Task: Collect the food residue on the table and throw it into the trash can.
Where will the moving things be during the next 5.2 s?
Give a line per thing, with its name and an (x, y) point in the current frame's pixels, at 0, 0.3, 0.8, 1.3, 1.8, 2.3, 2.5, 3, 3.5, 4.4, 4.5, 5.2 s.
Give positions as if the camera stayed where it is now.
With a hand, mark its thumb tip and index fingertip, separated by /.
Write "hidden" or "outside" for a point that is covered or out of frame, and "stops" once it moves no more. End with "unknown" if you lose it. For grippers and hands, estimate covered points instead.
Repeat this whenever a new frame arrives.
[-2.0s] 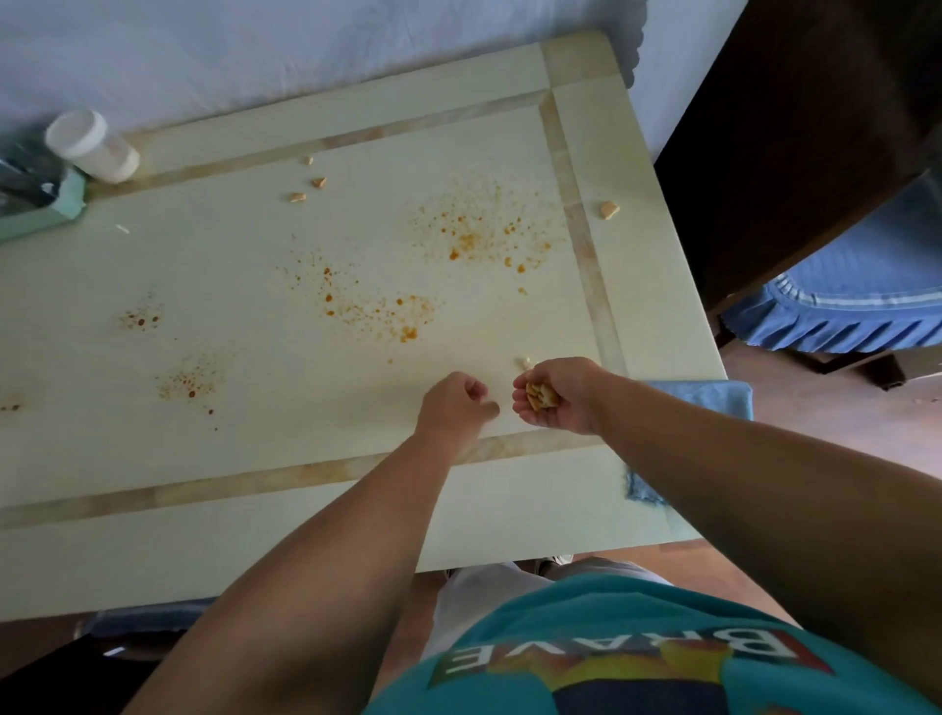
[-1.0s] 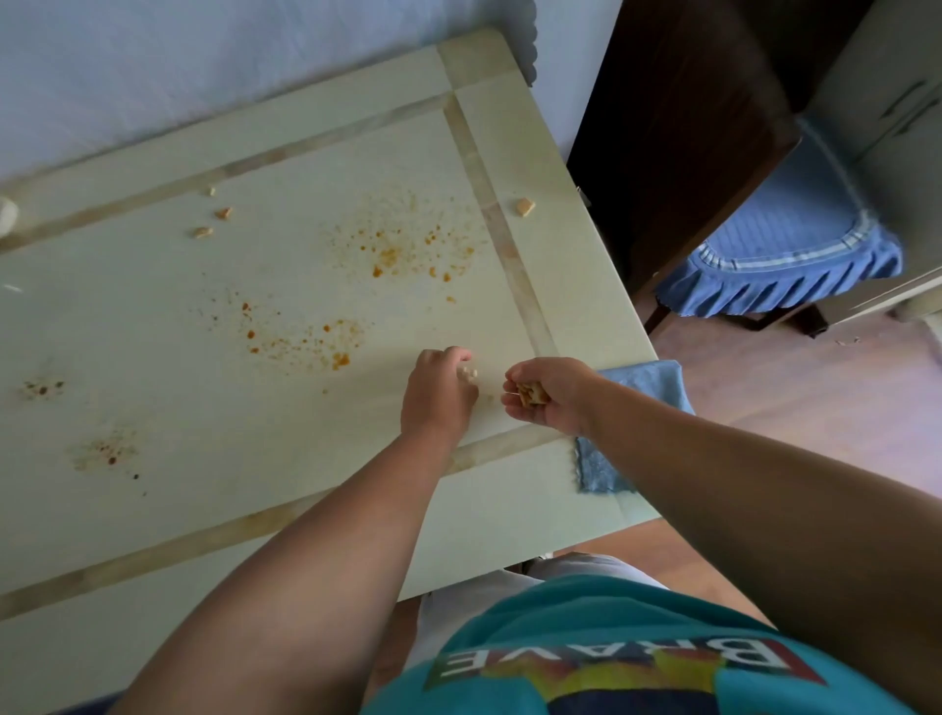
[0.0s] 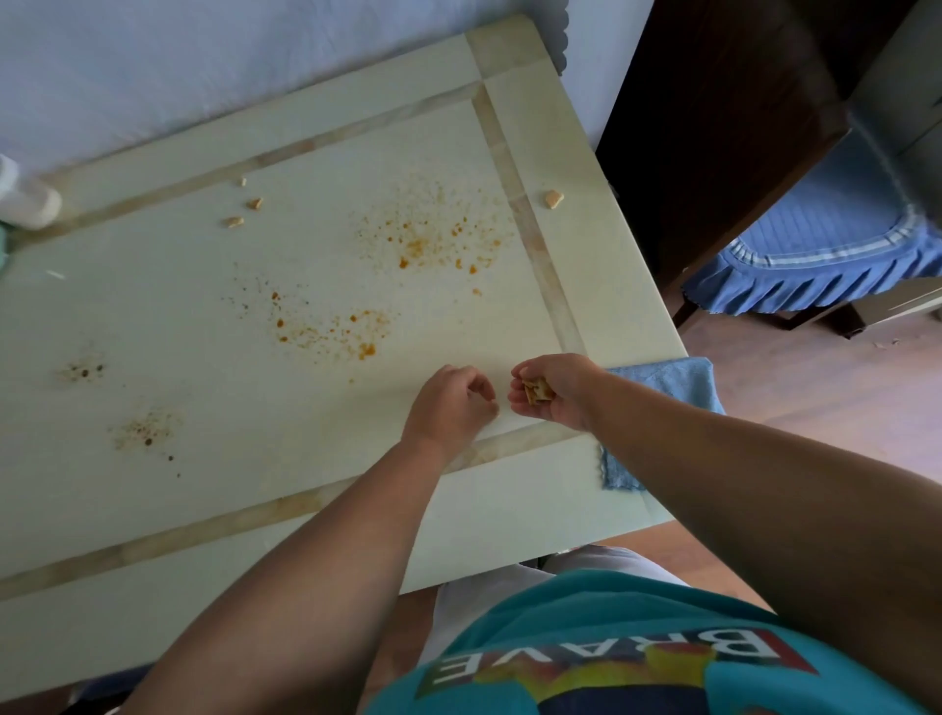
handful of food scraps: (537, 389) (540, 391) (533, 387) (491, 368) (414, 345) (309, 281) (282, 252) (273, 223) (275, 215) (283, 217) stops
left hand: (491, 406)/(492, 400) (492, 409)/(498, 408) (479, 414)/(481, 405) (491, 359)/(480, 358) (389, 345)/(386, 339) (271, 284)/(273, 275) (243, 254)/(245, 248) (217, 218)/(216, 205) (221, 214)/(231, 205) (236, 192)/(242, 190) (235, 193)/(234, 189) (246, 197)/(240, 192)
right hand: (522, 380)/(515, 380) (527, 379)/(516, 384) (522, 372)/(510, 379) (476, 341)/(463, 353) (395, 336)/(381, 343) (297, 269)/(281, 272) (271, 240)/(261, 246) (263, 209)/(258, 218) (265, 202)/(260, 208) (284, 198)/(273, 206) stops

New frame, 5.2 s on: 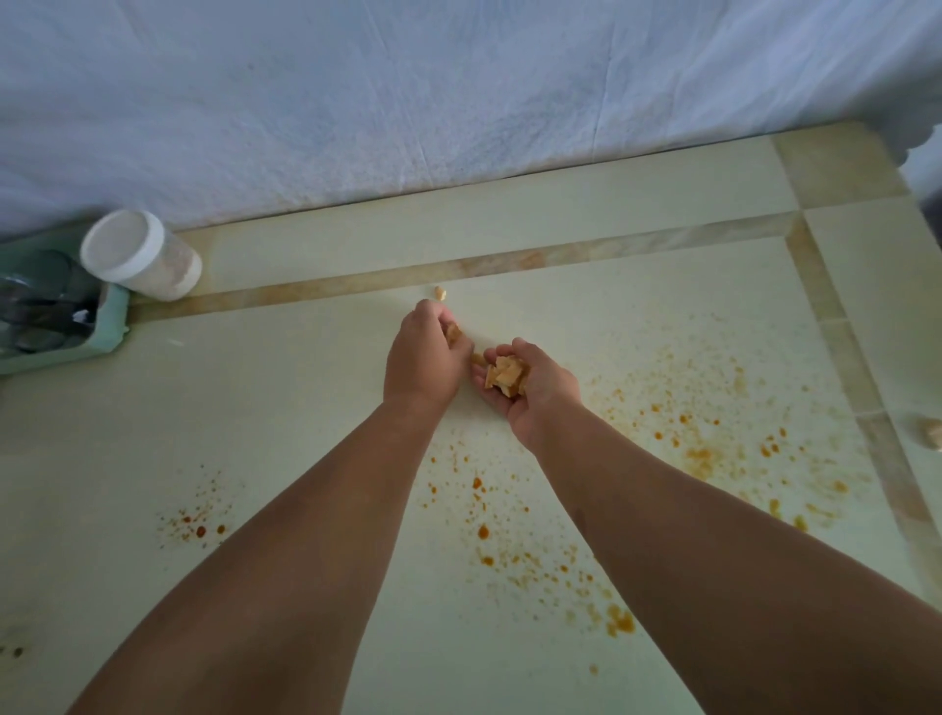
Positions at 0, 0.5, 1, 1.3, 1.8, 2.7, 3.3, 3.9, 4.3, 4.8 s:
handful of food scraps: (506, 374) (508, 373) (507, 374) (507, 376) (504, 378) (549, 440) hidden hidden outside outside
small pale food crumb: (439, 292) (439, 292) (439, 292) (444, 291) (453, 289) (505, 384) hidden hidden hidden hidden
left hand: (457, 333)/(449, 323) (474, 361)/(491, 349) (436, 320)/(428, 323) (440, 282)/(427, 285) (459, 279)/(436, 271) (519, 374)/(519, 373) (866, 695)/(833, 642) outside outside outside
right hand: (504, 349)/(494, 359) (510, 348)/(495, 360) (508, 348)/(497, 358) (508, 348)/(497, 358) (506, 349)/(493, 359) (553, 398)/(533, 411) (784, 611)/(763, 631) outside outside outside

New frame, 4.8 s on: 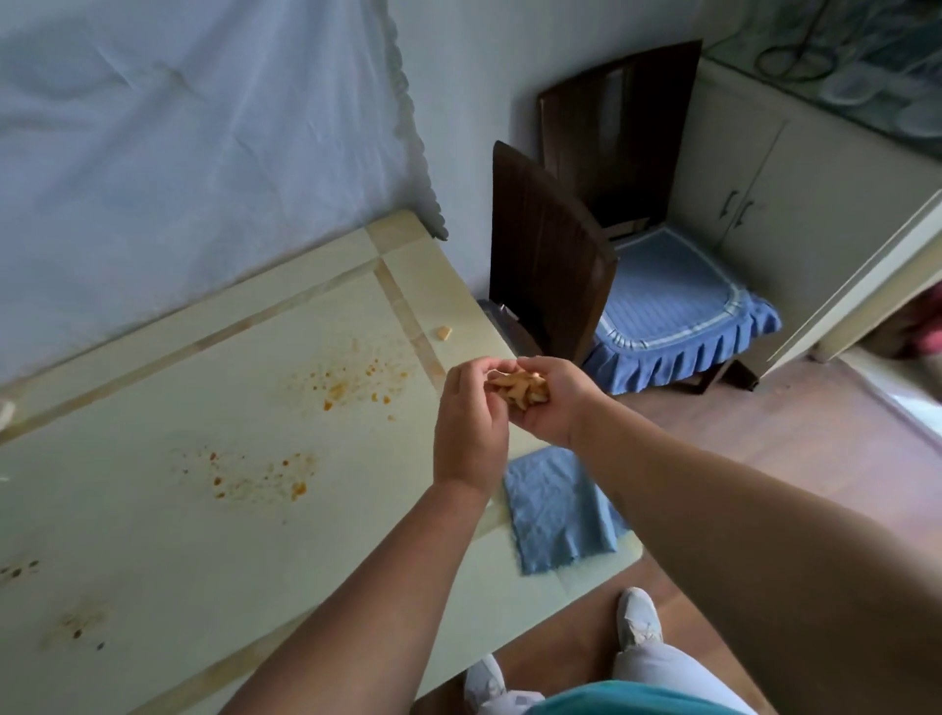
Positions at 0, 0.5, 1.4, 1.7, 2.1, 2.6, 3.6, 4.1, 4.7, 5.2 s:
handful of food scraps: (520, 386) (536, 380) (492, 369) (498, 374) (545, 373) (767, 408) outside outside outside outside
large tan food chunk: (443, 333) (443, 333) hidden hidden (510, 353) hidden hidden hidden hidden hidden
left hand: (488, 392)/(496, 362) (511, 365)/(510, 360) (431, 336)/(445, 324) (433, 341)/(442, 333) (515, 341)/(516, 333) (783, 403)/(774, 382) outside outside outside outside
right hand: (510, 365)/(495, 370) (515, 368)/(504, 360) (479, 360)/(475, 351) (489, 366)/(485, 355) (534, 355)/(532, 355) (769, 386)/(747, 382) outside outside outside outside

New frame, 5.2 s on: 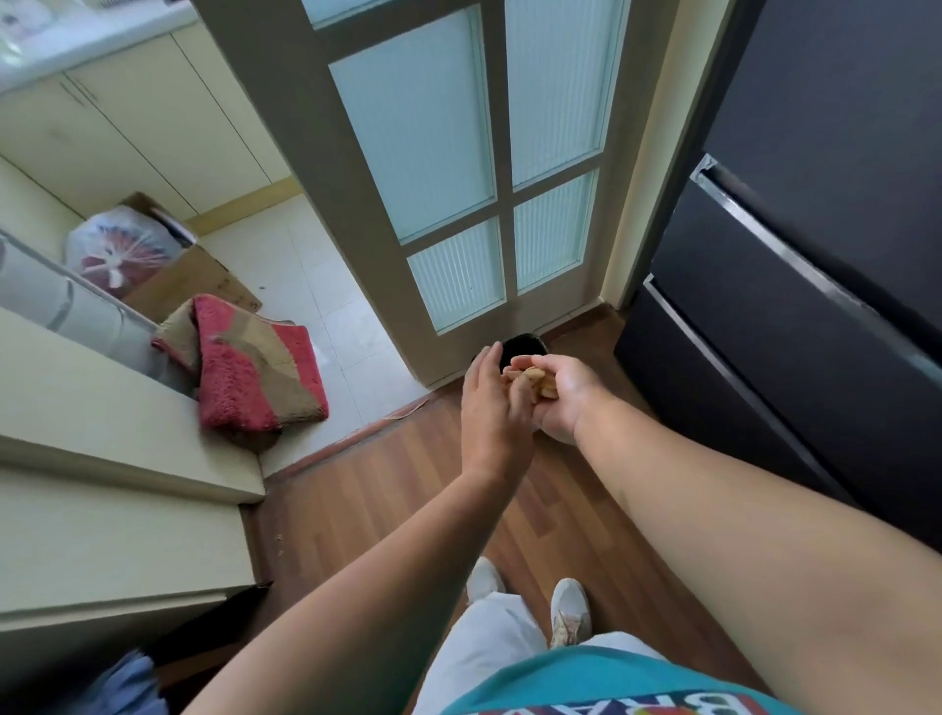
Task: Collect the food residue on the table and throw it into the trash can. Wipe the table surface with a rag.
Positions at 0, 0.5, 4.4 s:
handful of food scraps: (536, 382) (532, 313) hidden
left hand: (516, 375)/(499, 342) (517, 308)/(528, 300) unknown
right hand: (528, 363)/(512, 368) (527, 305)/(514, 303) unknown

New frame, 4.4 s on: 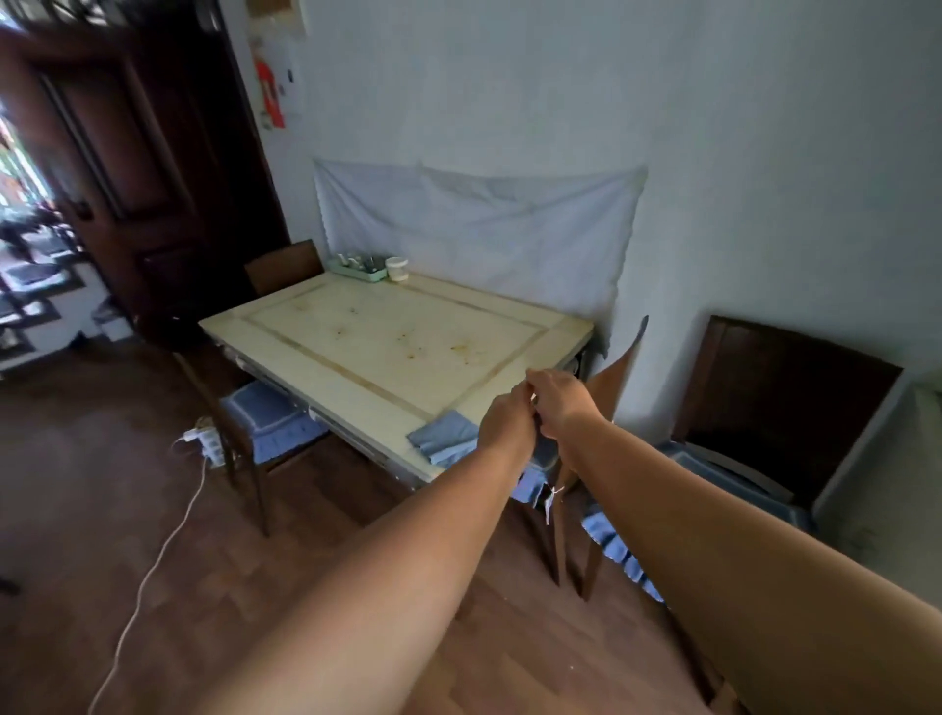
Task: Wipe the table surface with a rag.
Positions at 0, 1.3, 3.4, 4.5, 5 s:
blue rag: (446, 438) (446, 438) (318, 335) (224, 294) (202, 294)
left hand: (511, 396)/(505, 385) (407, 345)/(397, 356) (316, 319)/(328, 332) (215, 295)/(238, 301) unknown
right hand: (531, 371)/(523, 383) (417, 315)/(419, 323) (312, 322)/(315, 338) (233, 300)/(233, 298) (213, 298)/(209, 295)

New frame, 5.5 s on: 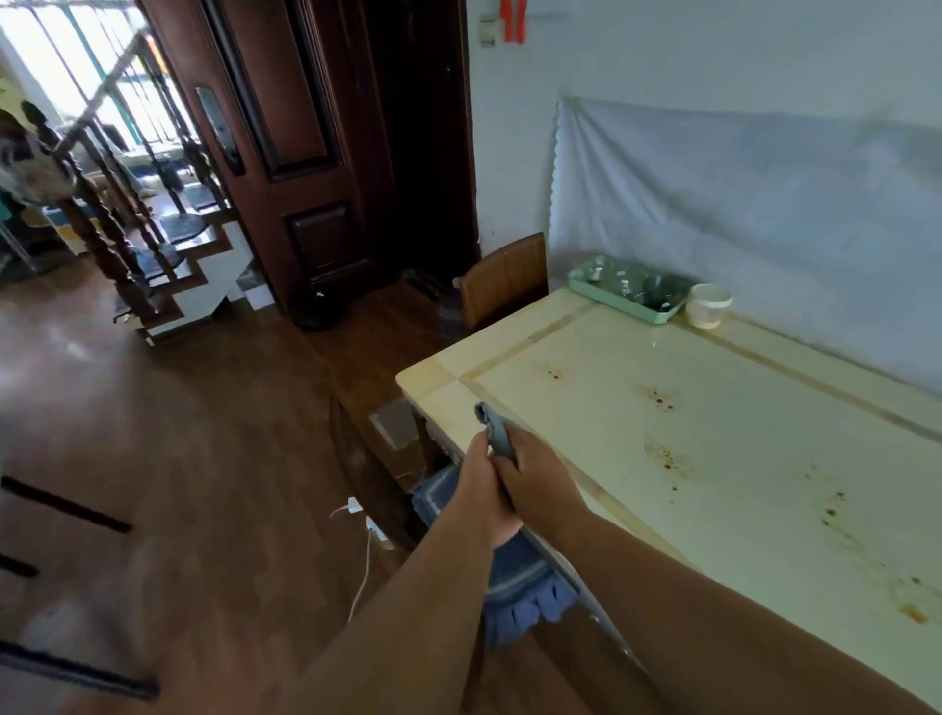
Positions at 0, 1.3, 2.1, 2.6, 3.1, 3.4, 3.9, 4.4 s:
blue rag: (495, 432) (539, 400) (536, 404) (530, 390) (525, 365) (547, 365) (534, 357) (550, 353)
left hand: (500, 431)/(531, 431) (514, 404)/(525, 405) (484, 379)/(484, 366) (487, 375)/(481, 362) stops
right hand: (498, 451)/(489, 431) (545, 388)/(534, 389) (521, 414)/(512, 396) (499, 402)/(499, 380) (499, 368)/(503, 350) (522, 361)/(539, 346) (514, 365)/(513, 345) (526, 351)/(546, 335)

